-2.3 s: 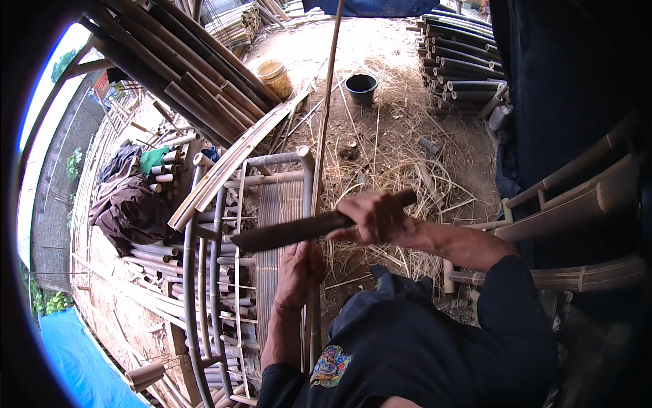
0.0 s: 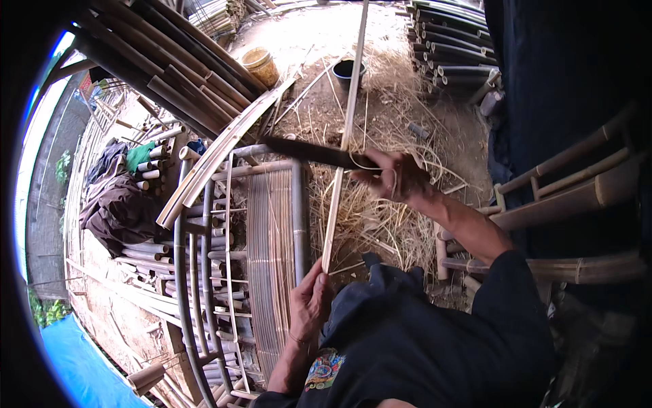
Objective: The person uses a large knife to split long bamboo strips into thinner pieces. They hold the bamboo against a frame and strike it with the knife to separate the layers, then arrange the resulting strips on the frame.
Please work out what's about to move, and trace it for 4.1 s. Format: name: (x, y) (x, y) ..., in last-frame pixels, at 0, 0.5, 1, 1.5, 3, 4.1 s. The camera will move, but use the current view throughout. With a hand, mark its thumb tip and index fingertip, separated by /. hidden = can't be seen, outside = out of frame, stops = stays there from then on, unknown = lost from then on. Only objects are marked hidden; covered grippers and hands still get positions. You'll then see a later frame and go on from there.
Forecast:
large knife: (341, 158) (418, 49) (447, 77) (331, 214) (375, 125) (385, 129)
narrow bamboo strip: (338, 178) (372, 191) (352, 184) (226, 210) (344, 204) (362, 209)
left hand: (325, 274)/(324, 256) (304, 353)/(309, 342) (303, 347)/(306, 337) (281, 204)/(280, 200) (322, 327)/(325, 323) (330, 328)/(340, 322)
right hand: (357, 167)/(369, 155) (422, 64)/(432, 77) (447, 70)/(437, 89) (320, 216)/(322, 229) (380, 139)/(397, 146) (376, 133)/(373, 142)

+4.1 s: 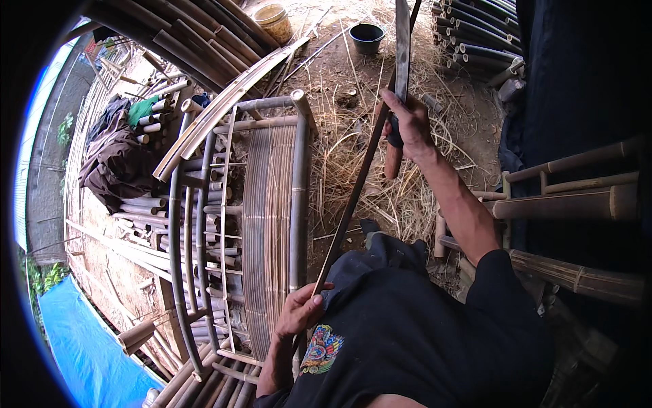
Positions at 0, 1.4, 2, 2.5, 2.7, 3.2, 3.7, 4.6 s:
large knife: (399, 87) (380, 89) (337, 162) (382, 68) (364, 68) (356, 125) (368, 100) (429, 63)
narrow bamboo strip: (365, 168) (343, 149) (321, 152) (347, 166) (347, 154) (345, 134) (355, 138) (361, 164)
left hand: (317, 294)/(329, 288) (300, 286)/(304, 278) (308, 246)/(312, 232) (280, 281)/(323, 277) (328, 188)/(347, 176) (335, 193)/(335, 179) (328, 238)/(328, 224) (288, 308)/(293, 322)
right hand: (389, 89)/(384, 100) (395, 108)/(409, 117) (350, 176)/(370, 164) (400, 93)/(410, 91) (387, 101)/(400, 99) (374, 145)/(387, 140) (379, 129)/(393, 124) (433, 73)/(448, 83)

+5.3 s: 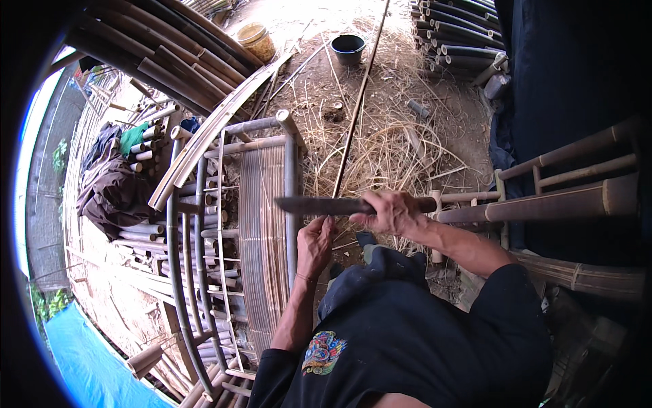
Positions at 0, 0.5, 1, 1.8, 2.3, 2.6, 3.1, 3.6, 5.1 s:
large knife: (351, 206) (355, 165) (376, 125) (419, 71) (449, 80) (383, 107) (325, 184) (349, 133) (303, 117)
narrow bamboo strip: (341, 173) (342, 182) (347, 184) (348, 203) (330, 185) (343, 205) (306, 200) (321, 211) (280, 214)
left hand: (332, 222)/(335, 224) (323, 260)/(325, 254) (312, 296)/(314, 291) (282, 334)/(283, 342) (280, 321)/(287, 329) (301, 297)/(318, 318) (303, 224)/(311, 224) (315, 294)/(316, 292) (249, 318)/(256, 312)
right hand: (355, 210)/(375, 201) (360, 187)/(378, 183) (383, 143)/(398, 146) (428, 79)/(442, 86) (447, 74)/(441, 92) (364, 122)/(366, 132) (330, 195)/(350, 185) (355, 144)/(375, 142) (305, 145)/(328, 145)

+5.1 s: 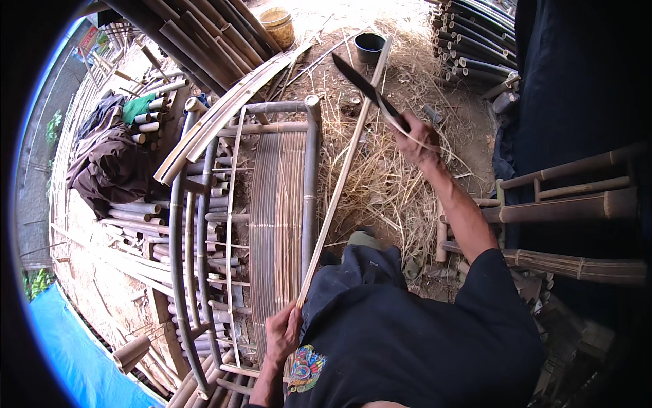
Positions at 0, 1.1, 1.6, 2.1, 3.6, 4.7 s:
large knife: (379, 100) (346, 39) (291, 47) (283, 63) (270, 157) (272, 150)
narrow bamboo strip: (337, 194) (267, 226) (246, 254) (243, 260) (257, 205) hidden
wide bamboo strip: (229, 230) (229, 230) (229, 230) (229, 230) (229, 230) (236, 191)
left hand: (296, 308)/(301, 301) (270, 224)/(266, 215) (241, 252)/(249, 262) (244, 256)/(248, 266) (249, 220)/(251, 237) (244, 216)/(233, 216)
right hand: (381, 126)/(395, 131) (334, 36)/(340, 43) (276, 51)/(283, 58) (269, 66)/(274, 73) (280, 164)/(272, 154) (283, 158)/(276, 149)

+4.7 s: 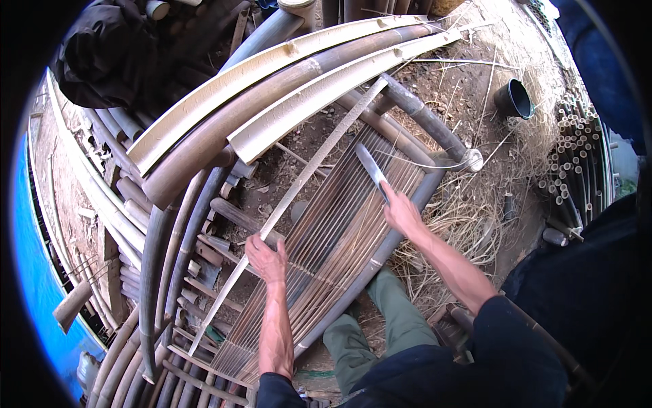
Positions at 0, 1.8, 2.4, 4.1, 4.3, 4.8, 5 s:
large knife: (378, 177) (514, 397) outside outside outside outside hidden
right hand: (390, 208)/(384, 181) (499, 405)/(518, 393) outside outside outside outside unknown

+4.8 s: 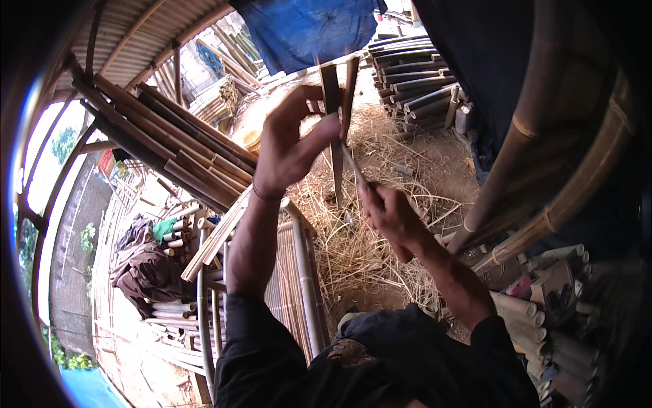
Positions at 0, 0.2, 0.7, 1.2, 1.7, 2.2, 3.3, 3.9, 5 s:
large knife: (362, 182) (311, 121) (279, 147) (302, 212) (318, 219) (351, 228) (376, 289) (325, 183) (262, 258)
wide bamboo strip: (333, 128) (267, 113) (257, 137) (241, 151) (267, 168) (311, 171) (308, 221) (271, 199) (199, 262)
left hand: (318, 104)/(324, 83) (254, 4)/(248, 8) (225, 17)/(222, 20) (204, 28)/(200, 40) (259, 141)/(264, 141) (327, 165)/(326, 166) (259, 172)/(260, 184) (270, 164)/(272, 164) (114, 237)/(143, 205)
right hand: (360, 192)/(361, 209) (298, 145)/(318, 152) (277, 159)/(290, 161) (293, 209)/(302, 214) (312, 225)/(321, 225) (355, 237)/(360, 239) (371, 298)/(375, 302) (316, 214)/(318, 201) (266, 287)/(264, 279)

